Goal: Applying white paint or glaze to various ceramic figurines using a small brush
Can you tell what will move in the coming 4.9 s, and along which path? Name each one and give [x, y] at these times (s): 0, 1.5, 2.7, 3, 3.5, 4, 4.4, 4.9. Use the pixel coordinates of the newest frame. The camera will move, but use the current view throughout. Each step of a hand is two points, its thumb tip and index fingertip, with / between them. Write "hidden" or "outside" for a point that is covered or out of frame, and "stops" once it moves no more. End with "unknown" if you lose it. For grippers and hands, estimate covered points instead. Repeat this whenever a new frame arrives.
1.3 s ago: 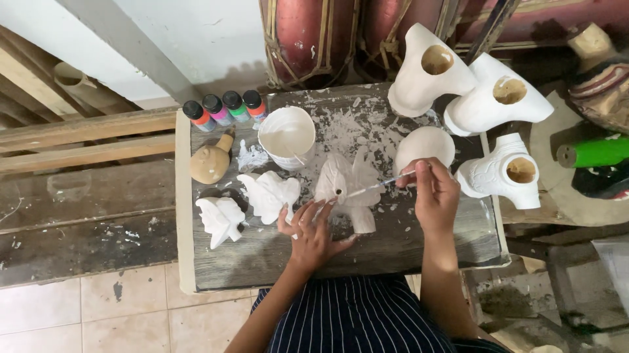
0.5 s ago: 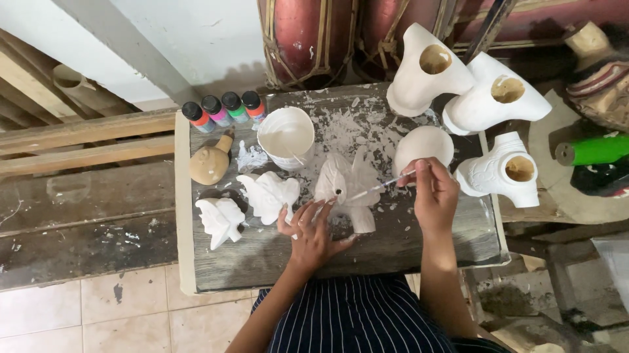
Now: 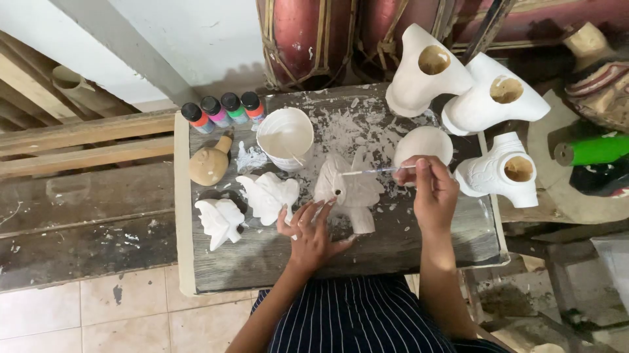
thin paintbrush: [378, 170] [371, 152] [365, 143] [367, 146] [359, 167] [365, 150] [356, 162] [360, 148]
right hand: [421, 162]/[406, 166] [408, 145]/[393, 151] [400, 133]/[386, 139] [398, 136]/[385, 141] [385, 142]/[375, 150] [402, 134]/[387, 140] [385, 139]/[373, 149] [396, 132]/[383, 139]

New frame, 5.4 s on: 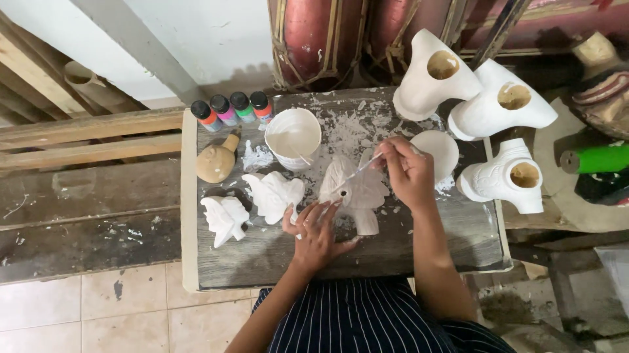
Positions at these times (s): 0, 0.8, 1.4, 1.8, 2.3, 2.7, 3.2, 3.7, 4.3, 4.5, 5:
thin paintbrush: [358, 172] [370, 159] [369, 157] [366, 168] [370, 160] [373, 156] [367, 177] [374, 150] [372, 150] [357, 169] [372, 136]
left hand: [362, 240]/[340, 204] [363, 238]/[339, 203] [362, 235]/[331, 203] [361, 233]/[325, 199] stops
right hand: [384, 145]/[376, 155] [400, 138]/[388, 148] [404, 139]/[389, 149] [398, 147]/[385, 156] [402, 142]/[388, 152] [409, 140]/[394, 146] [388, 149]/[380, 160] [409, 135]/[395, 144] [406, 133]/[393, 140] [385, 142]/[376, 153] [416, 142]/[399, 137]

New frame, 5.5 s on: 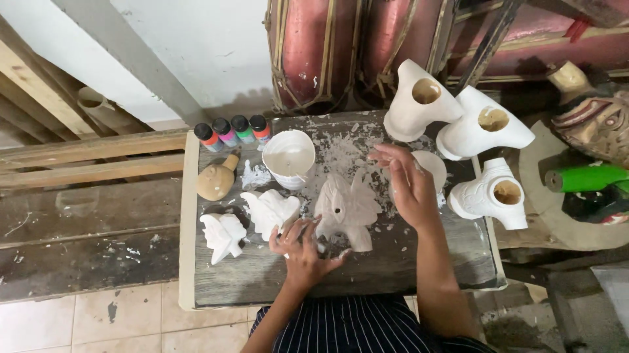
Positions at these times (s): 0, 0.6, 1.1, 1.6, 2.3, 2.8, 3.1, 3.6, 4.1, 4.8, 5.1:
large carved winged figurine with a hole: [347, 204] [347, 203] [347, 201] [351, 179] [351, 146] stops
left hand: [351, 243]/[319, 217] [362, 254]/[343, 224] [360, 249]/[344, 227] [356, 230]/[348, 202] [361, 184]/[361, 166] [358, 186]/[360, 166] [364, 216]/[362, 204] [342, 246]/[345, 240] [333, 245]/[338, 245] [257, 227]/[263, 232] [301, 240]/[300, 245]
right hand: [394, 162]/[376, 146] [332, 160]/[351, 183] [332, 156]/[355, 181] [345, 133]/[345, 151] [326, 93]/[331, 99] [330, 98]/[332, 102] [372, 132]/[360, 119] [382, 218]/[384, 200] [366, 214]/[366, 226] [317, 243]/[313, 230] [369, 209]/[370, 194]

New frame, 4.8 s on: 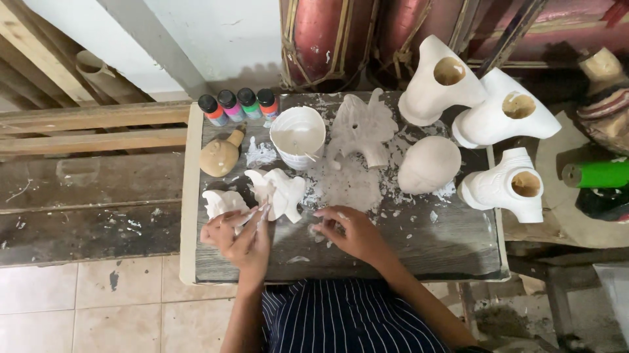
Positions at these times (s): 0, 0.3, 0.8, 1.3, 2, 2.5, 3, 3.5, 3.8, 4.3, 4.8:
rounded head figurine: [429, 165] [429, 165] [443, 167] [438, 164] [436, 181] [376, 201] [358, 197] [360, 195] [358, 195] [357, 201] [356, 206]
left hand: [260, 208]/[266, 214] [305, 223]/[303, 228] [349, 240]/[356, 231] [342, 237]/[350, 225] [343, 239]/[348, 223] [343, 240]/[338, 224] [343, 236]/[336, 222] [350, 230]/[341, 200] [352, 228]/[346, 196] [363, 228]/[337, 190] [369, 231]/[314, 180]
right hand: [320, 227]/[316, 213] [376, 196]/[379, 180] [422, 166]/[443, 151] [407, 160]/[438, 137] [408, 183]/[451, 158] [349, 216]/[375, 179] [338, 217]/[360, 176] [362, 222]/[371, 188] [362, 224]/[361, 193] [386, 209]/[375, 184] [435, 224]/[402, 190]

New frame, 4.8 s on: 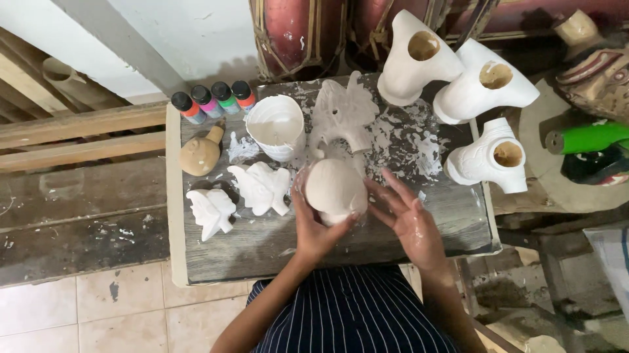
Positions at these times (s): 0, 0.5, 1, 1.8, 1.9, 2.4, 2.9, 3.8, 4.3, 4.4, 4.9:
left hand: [357, 216]/[297, 170] [312, 179]/[341, 179] [314, 182]/[353, 175] [320, 216]/[302, 190] [338, 221]/[306, 186] [347, 219]/[315, 181] [345, 233]/[315, 195] [347, 221]/[313, 185] [346, 220]/[315, 181] stops
right hand: [421, 202]/[386, 171] [389, 220]/[396, 179] [333, 231]/[366, 166] [337, 216]/[344, 154] [336, 217]/[336, 159] [340, 223]/[342, 153] [342, 231]/[360, 167] [343, 216]/[357, 160] [356, 160]/[353, 160] [337, 152]/[332, 145] [288, 142]/[283, 138]

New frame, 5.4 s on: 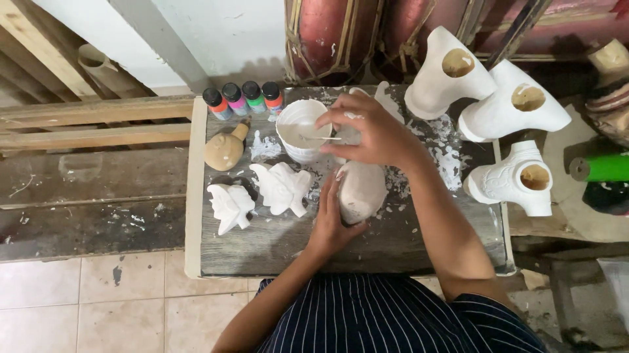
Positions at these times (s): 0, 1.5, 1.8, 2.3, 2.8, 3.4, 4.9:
thin paintbrush: hidden hidden hidden hidden hidden [302, 123] [395, 211]
right hand: [321, 149]/[323, 131] [278, 142]/[296, 144] [289, 144]/[302, 143] [302, 139]/[304, 141] [292, 124]/[296, 126] [306, 100]/[306, 118] [431, 214]/[418, 213]

